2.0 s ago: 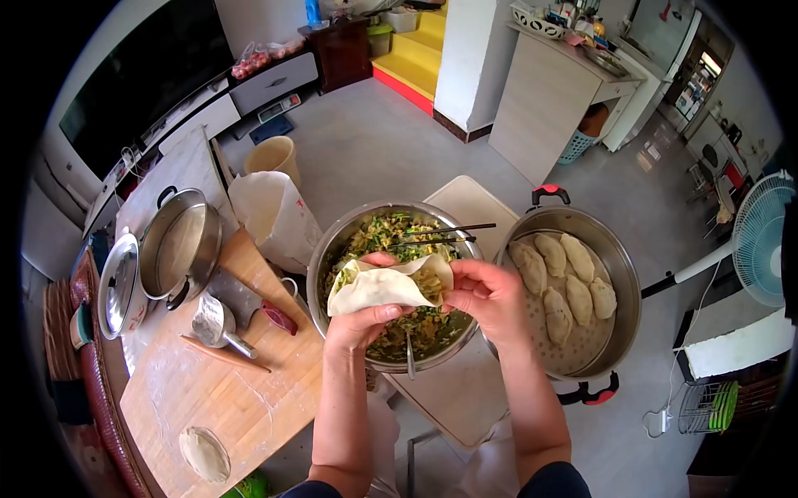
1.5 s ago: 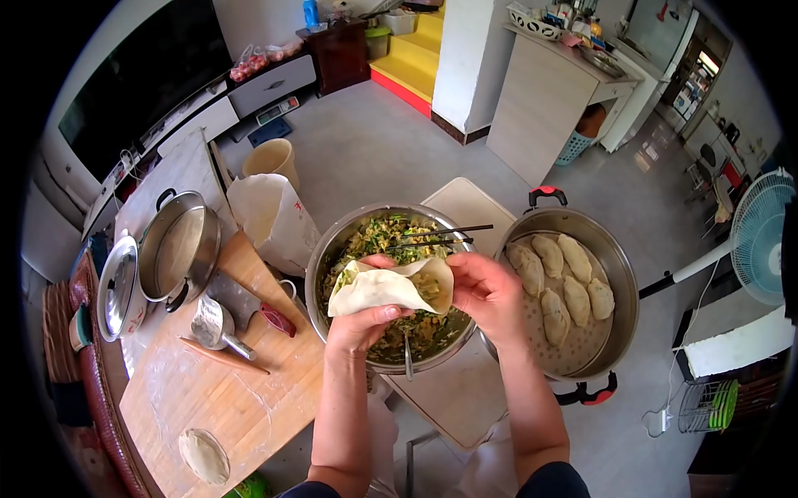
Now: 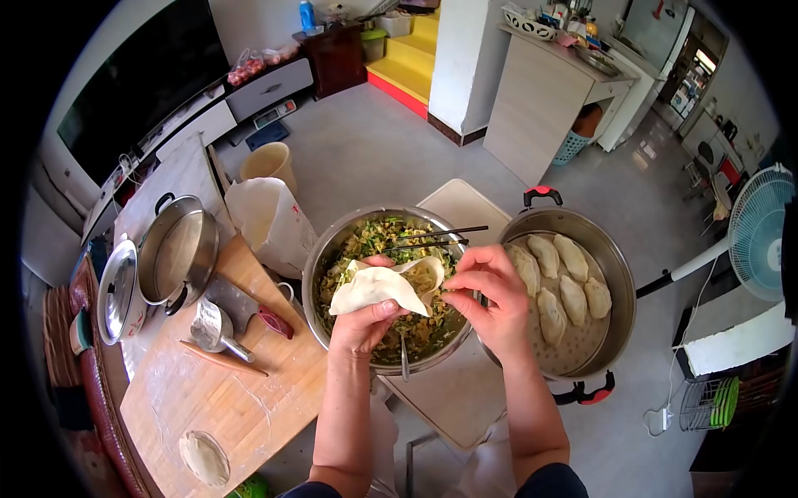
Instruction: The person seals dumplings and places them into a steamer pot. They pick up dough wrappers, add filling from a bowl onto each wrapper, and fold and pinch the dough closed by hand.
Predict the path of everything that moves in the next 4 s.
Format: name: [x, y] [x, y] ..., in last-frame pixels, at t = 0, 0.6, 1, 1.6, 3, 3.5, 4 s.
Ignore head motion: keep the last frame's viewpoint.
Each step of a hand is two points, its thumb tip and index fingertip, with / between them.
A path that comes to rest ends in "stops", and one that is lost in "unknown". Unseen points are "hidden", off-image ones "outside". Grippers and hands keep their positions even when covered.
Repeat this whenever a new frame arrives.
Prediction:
left hand: [394, 305]/[383, 262] [398, 304]/[387, 261] [401, 296]/[387, 255] [403, 296]/[390, 255] [412, 297]/[398, 252] [417, 301]/[403, 254] [419, 303]/[407, 258]

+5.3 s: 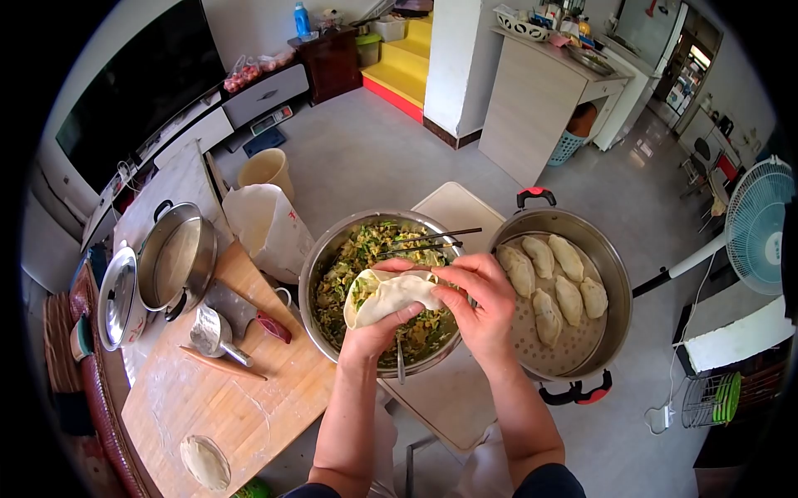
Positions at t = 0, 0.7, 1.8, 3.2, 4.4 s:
left hand: [419, 307]/[404, 265] [427, 310]/[413, 266] [401, 309]/[386, 261] [413, 325]/[403, 282] [408, 335]/[405, 291]
right hand: [435, 291]/[442, 269] [435, 289]/[439, 276] [431, 292]/[436, 281] [408, 301]/[412, 282] [400, 335]/[401, 276]

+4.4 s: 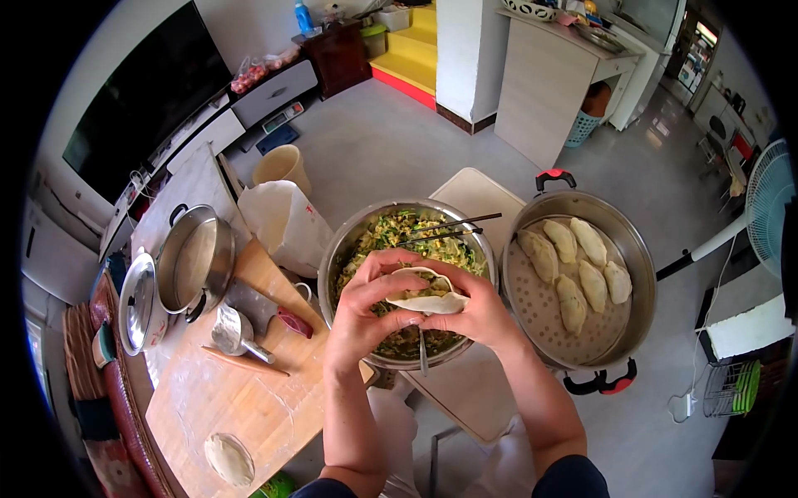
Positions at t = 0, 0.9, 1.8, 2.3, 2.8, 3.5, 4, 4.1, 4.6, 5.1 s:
vegetable-filled dumpling: [426, 293] [440, 296] [440, 296] [444, 296] [444, 297] [441, 301] [441, 304] [440, 304] [444, 301] [443, 308]
left hand: [428, 328]/[424, 282] [409, 301]/[412, 276] [413, 305]/[414, 277] [421, 288]/[412, 281] [424, 323]/[417, 289] [425, 294]/[410, 287] [431, 317]/[424, 281] stops
right hand: [420, 327]/[420, 267] [436, 326]/[435, 275] [435, 324]/[434, 273] [433, 324]/[434, 275] [437, 324]/[436, 274] [435, 325]/[434, 278] [433, 323]/[431, 279] [434, 324]/[432, 280] [435, 320]/[435, 276] [436, 329]/[432, 285]

